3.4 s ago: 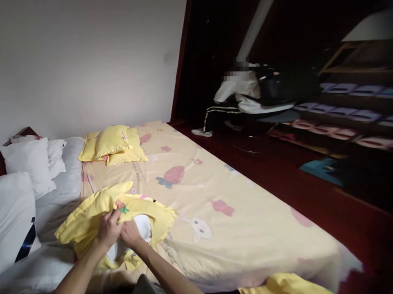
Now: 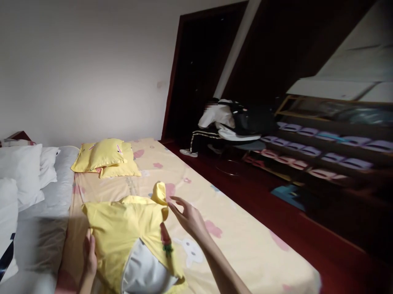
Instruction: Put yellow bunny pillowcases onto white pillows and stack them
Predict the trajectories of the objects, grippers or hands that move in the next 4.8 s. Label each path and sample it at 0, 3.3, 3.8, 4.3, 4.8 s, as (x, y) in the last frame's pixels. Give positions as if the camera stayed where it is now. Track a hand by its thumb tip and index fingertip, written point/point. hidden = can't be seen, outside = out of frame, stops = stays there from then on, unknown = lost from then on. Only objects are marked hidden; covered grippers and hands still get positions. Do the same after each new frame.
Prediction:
yellow bunny pillowcase: (126, 233) (132, 222) (133, 223) (119, 222) (120, 229)
white pillow: (141, 265) (148, 242) (149, 253) (115, 260) (117, 264)
left hand: (93, 236)/(93, 229) (113, 213)/(104, 202) (113, 231)/(106, 226) (82, 213)/(80, 212) (114, 210)/(113, 202)
right hand: (166, 200)/(165, 197) (130, 248)/(132, 256) (168, 220)/(166, 222) (138, 240)/(139, 238) (149, 247)/(147, 231)

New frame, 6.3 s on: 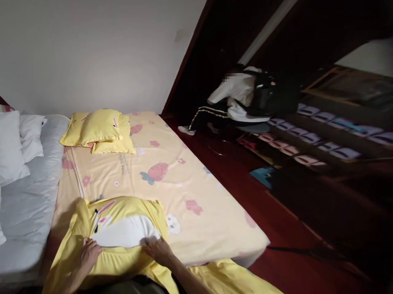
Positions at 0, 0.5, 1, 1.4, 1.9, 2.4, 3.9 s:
yellow bunny pillowcase: (117, 241) (117, 242) (115, 223) (112, 226) (123, 229) (124, 230) (141, 262)
white pillow: (125, 232) (120, 220) (117, 234) (113, 236) (127, 255) (138, 249) (140, 273)
left hand: (101, 248)/(101, 255) (93, 237)/(95, 247) (87, 243)/(88, 239) (81, 232)/(83, 224) unknown
right hand: (145, 247)/(145, 241) (144, 227)/(147, 233) (147, 222)/(142, 215) (143, 215)/(138, 211) (160, 243)/(152, 242) (156, 221)/(151, 215) (93, 253)/(92, 246)

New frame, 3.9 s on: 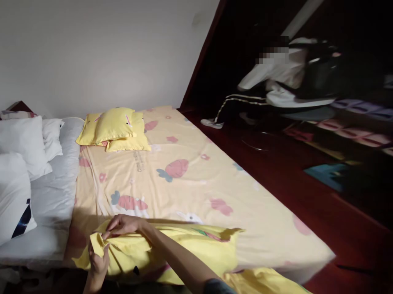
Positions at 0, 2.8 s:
yellow bunny pillowcase: (157, 252) (156, 241)
left hand: (109, 240)/(106, 238) (100, 230)/(98, 223)
right hand: (110, 238)/(109, 233) (125, 215)/(118, 211)

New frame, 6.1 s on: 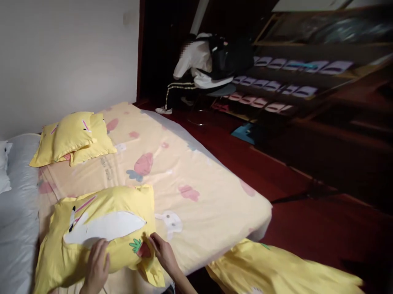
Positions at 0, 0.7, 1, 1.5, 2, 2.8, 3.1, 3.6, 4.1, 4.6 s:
yellow bunny pillowcase: (101, 233) (107, 224) (109, 222) (115, 223) (119, 223) (113, 214) (112, 211) (115, 214) (117, 217) (115, 218)
white pillow: (106, 228) (99, 228) (97, 223) (108, 227) (112, 223) (112, 201) (117, 200) (116, 205) (120, 210) (119, 212)
left hand: (105, 251)/(107, 240) (125, 247)/(126, 226) (118, 233)/(124, 226) (134, 245)/(139, 257) (143, 238)/(144, 232) (126, 210)/(134, 210) (132, 210)/(136, 201) (127, 212)/(131, 215) (128, 215)/(140, 214) (127, 219)/(142, 220)
right hand: (147, 235)/(152, 244) (152, 229)/(150, 234) (156, 233)/(151, 232) (157, 242)/(152, 242) (160, 236)/(153, 237) (133, 202)/(135, 204) (142, 210)/(142, 211) (146, 211)/(148, 213) (156, 218)/(158, 216) (156, 221)/(155, 220)

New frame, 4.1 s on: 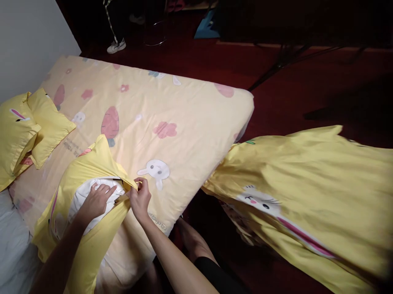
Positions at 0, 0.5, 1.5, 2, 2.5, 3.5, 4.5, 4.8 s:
yellow bunny pillowcase: (89, 212) (87, 215) (87, 213) (86, 216) (91, 216) (88, 218) (97, 235) (98, 234)
white pillow: (91, 201) (90, 205) (101, 210) (97, 209) (99, 208) (95, 228) (98, 232) (102, 234)
left hand: (104, 199)/(117, 189) (105, 204)/(120, 195) (101, 229)/(111, 233) (126, 209)/(133, 204) (117, 217)/(130, 219) (136, 218)/(142, 218) (90, 259)/(93, 260) (91, 255)/(92, 261)
right hand: (132, 186)/(134, 182) (131, 191)/(131, 189) (141, 185)/(142, 189) (137, 191)/(136, 196) (142, 184)/(141, 190) (124, 192)/(131, 202) (113, 220)/(115, 220) (121, 223)/(127, 225)

